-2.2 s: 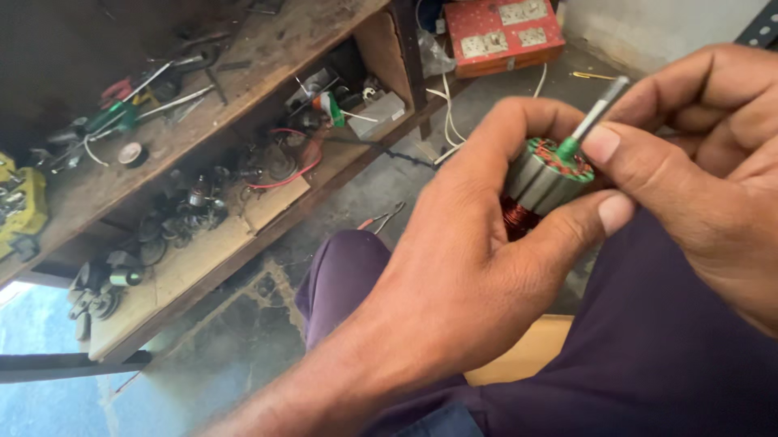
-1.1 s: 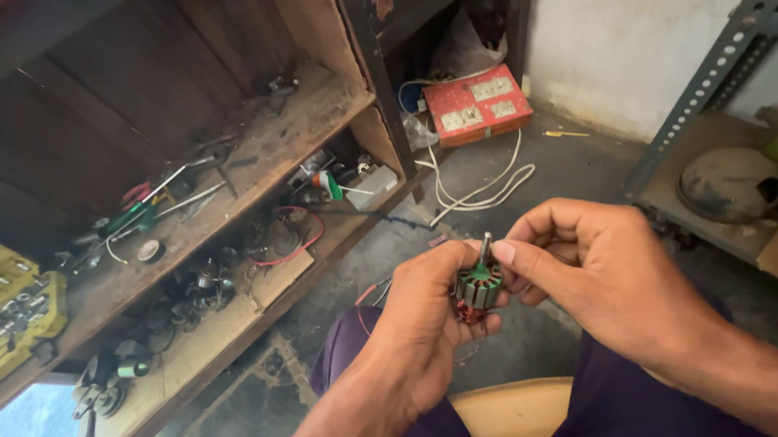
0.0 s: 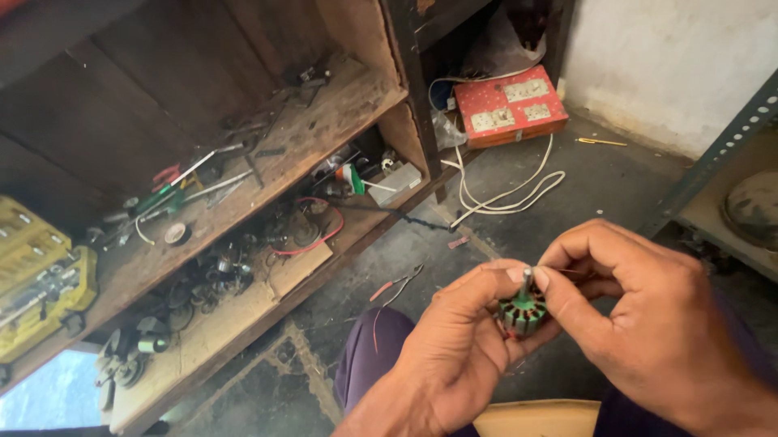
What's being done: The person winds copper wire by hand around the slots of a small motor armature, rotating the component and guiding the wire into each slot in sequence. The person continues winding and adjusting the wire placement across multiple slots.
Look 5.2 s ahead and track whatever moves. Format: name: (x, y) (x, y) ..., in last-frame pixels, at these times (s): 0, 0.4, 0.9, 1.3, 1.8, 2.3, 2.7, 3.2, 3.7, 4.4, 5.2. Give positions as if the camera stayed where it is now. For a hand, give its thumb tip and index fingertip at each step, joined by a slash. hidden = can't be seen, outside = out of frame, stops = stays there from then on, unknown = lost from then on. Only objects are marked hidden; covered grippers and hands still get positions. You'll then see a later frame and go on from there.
small motor armature with copper wire windings: (521, 312) (517, 294) (513, 285) (507, 288) (513, 294) (515, 278) (517, 244) (527, 256) (528, 261) (521, 251) (523, 251)
left hand: (510, 274)/(526, 275) (504, 256)/(523, 258) (494, 248)/(514, 244) (486, 256)/(506, 255) (498, 262)/(506, 261) (496, 248)/(512, 239) (524, 268)/(517, 215) (545, 285)/(528, 225) (543, 289)/(531, 234) (519, 267)/(520, 224) (529, 272)/(522, 217)
right hand: (546, 280)/(549, 274) (539, 261)/(538, 248) (539, 250)/(547, 236) (532, 255)/(544, 242) (535, 265)/(543, 252) (536, 244)/(535, 227) (557, 218)/(537, 205) (561, 223)/(558, 212) (553, 237)/(548, 229) (553, 237)/(540, 222) (569, 234)/(549, 216)

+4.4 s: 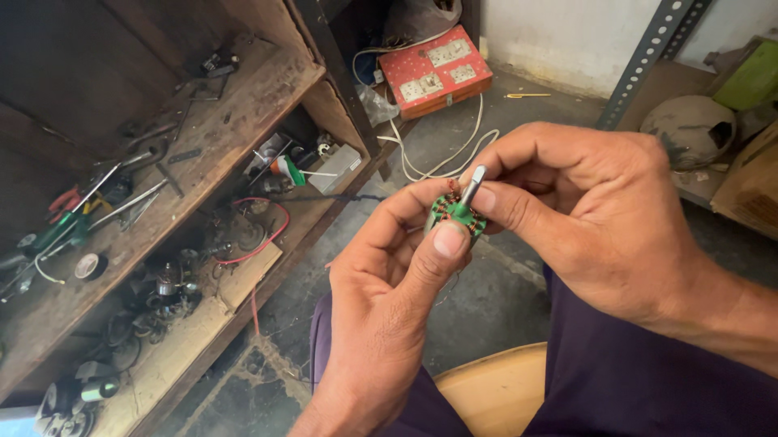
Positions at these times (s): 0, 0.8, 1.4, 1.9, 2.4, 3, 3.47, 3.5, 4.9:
small motor armature with copper wire windings: (455, 215) (455, 215) (454, 222) (451, 220) (456, 225) (457, 220) (439, 199) (446, 201) (466, 220)
left hand: (454, 232)/(451, 188) (462, 235)/(450, 180) (470, 247)/(436, 174) (467, 239)/(446, 181) (476, 252)/(450, 189) (473, 248)/(451, 191) (439, 217)/(423, 183) (443, 219)/(429, 185) (416, 211)/(415, 212)
right hand: (482, 195)/(469, 182) (496, 189)/(475, 174) (490, 187)/(467, 175) (488, 183)/(474, 177) (483, 195)/(473, 186) (485, 187)/(465, 172) (446, 272)/(459, 163) (444, 271)/(458, 164) (478, 265)/(448, 187)

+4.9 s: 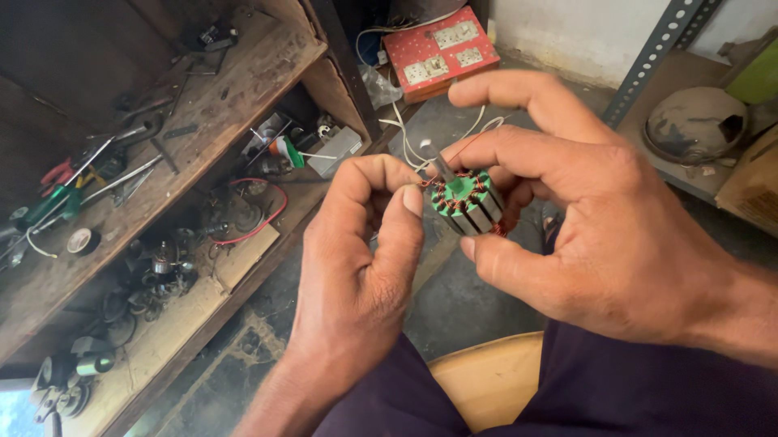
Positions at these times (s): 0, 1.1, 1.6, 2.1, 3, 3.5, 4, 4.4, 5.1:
small motor armature with copper wire windings: (467, 203) (454, 217) (472, 217) (488, 209) (467, 189) (497, 129) (434, 177) (414, 215) (415, 206)
left hand: (416, 193)/(415, 193) (398, 196)/(404, 196) (420, 206)/(405, 176) (430, 186)/(428, 170) (343, 173)/(355, 157) (410, 188)/(399, 157) (435, 195)/(439, 143) (386, 192)/(430, 174) (417, 222)/(422, 186)
right hand: (477, 250)/(450, 167) (459, 266)/(435, 175) (471, 262)/(453, 189) (483, 252)/(461, 183) (459, 240)/(440, 161) (473, 183)/(471, 99) (478, 228)/(443, 149) (468, 210)/(428, 135) (472, 202)/(448, 194)

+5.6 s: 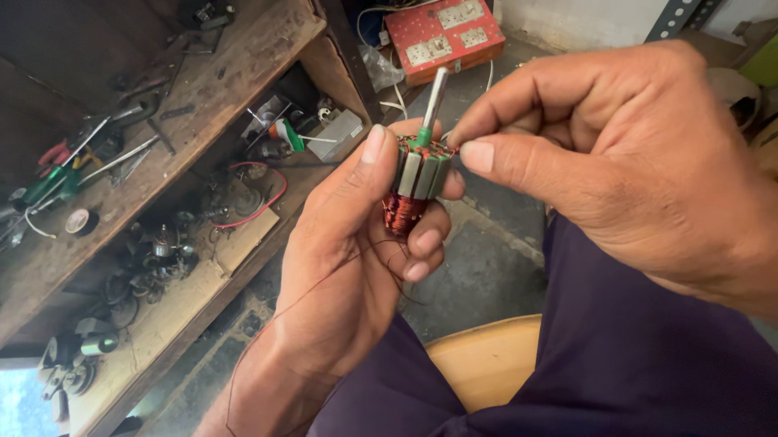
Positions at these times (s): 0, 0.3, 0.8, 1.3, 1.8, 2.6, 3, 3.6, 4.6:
small motor armature with copper wire windings: (418, 172) (403, 162) (427, 154) (441, 171) (447, 182) (453, 176) (482, 162) (476, 196) (470, 168)
left hand: (365, 136)/(439, 132) (354, 134)/(427, 115) (418, 161)/(439, 110) (473, 216)/(437, 89) (478, 233)/(428, 84) (475, 205)/(389, 92) (408, 177)/(416, 127) (425, 178)/(443, 162) (412, 173)/(431, 153)
right hand: (483, 150)/(462, 135) (482, 117)/(475, 105) (476, 124)/(469, 105) (491, 132)/(487, 113) (486, 143)/(490, 127) (447, 212)/(407, 181) (456, 191)/(459, 66) (449, 237)/(444, 102) (451, 206)/(432, 98)

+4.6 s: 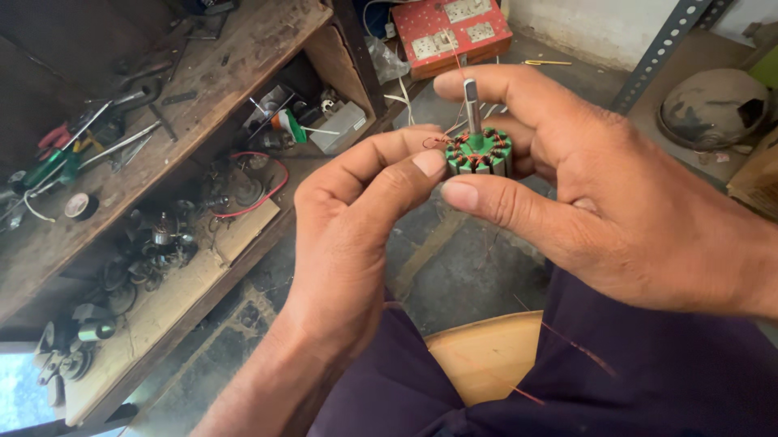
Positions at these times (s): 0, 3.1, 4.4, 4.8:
small motor armature with copper wire windings: (479, 158) (525, 125) (508, 138) (501, 151)
left hand: (419, 162)/(438, 143) (624, 412)/(640, 404) outside/(605, 432) (445, 191)/(426, 133)
right hand: (459, 195)/(443, 86) (490, 125)/(487, 59) (485, 145)/(485, 85) (481, 171)/(471, 137)

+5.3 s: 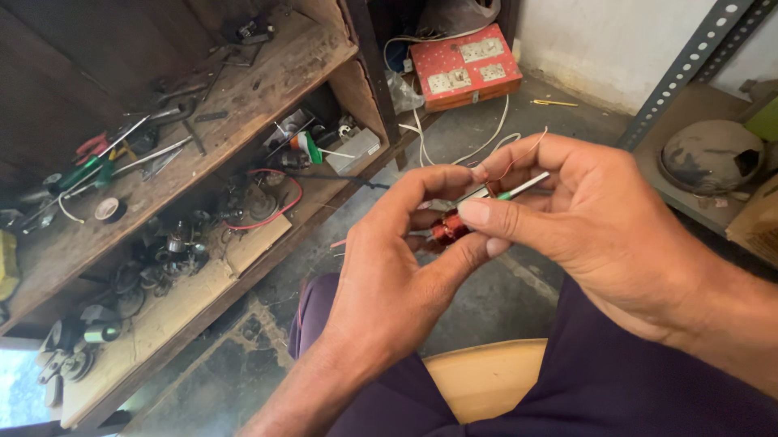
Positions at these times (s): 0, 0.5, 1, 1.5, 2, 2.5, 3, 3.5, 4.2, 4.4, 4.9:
small motor armature with copper wire windings: (478, 206) (442, 188) (459, 194) (470, 198) (463, 205) (463, 215) (463, 218) (465, 220) (480, 224) (474, 216) (482, 228)
left hand: (500, 240)/(467, 176) (471, 214)/(443, 155) (496, 223)/(469, 166) (501, 229)/(486, 178) (489, 236)/(471, 174) (486, 245)/(467, 190) (491, 245)/(469, 185) (492, 243)/(470, 185) (512, 249)/(483, 198) (507, 239)/(481, 186) (517, 247)/(494, 196)
right hand: (482, 212)/(472, 189) (529, 147)/(504, 138) (527, 156)/(517, 133) (520, 159)/(514, 147) (506, 192)/(499, 169) (494, 194)/(488, 187) (492, 196)/(483, 193) (512, 199)/(503, 178) (511, 194)/(502, 179) (514, 178)/(507, 160) (510, 200)/(506, 197)

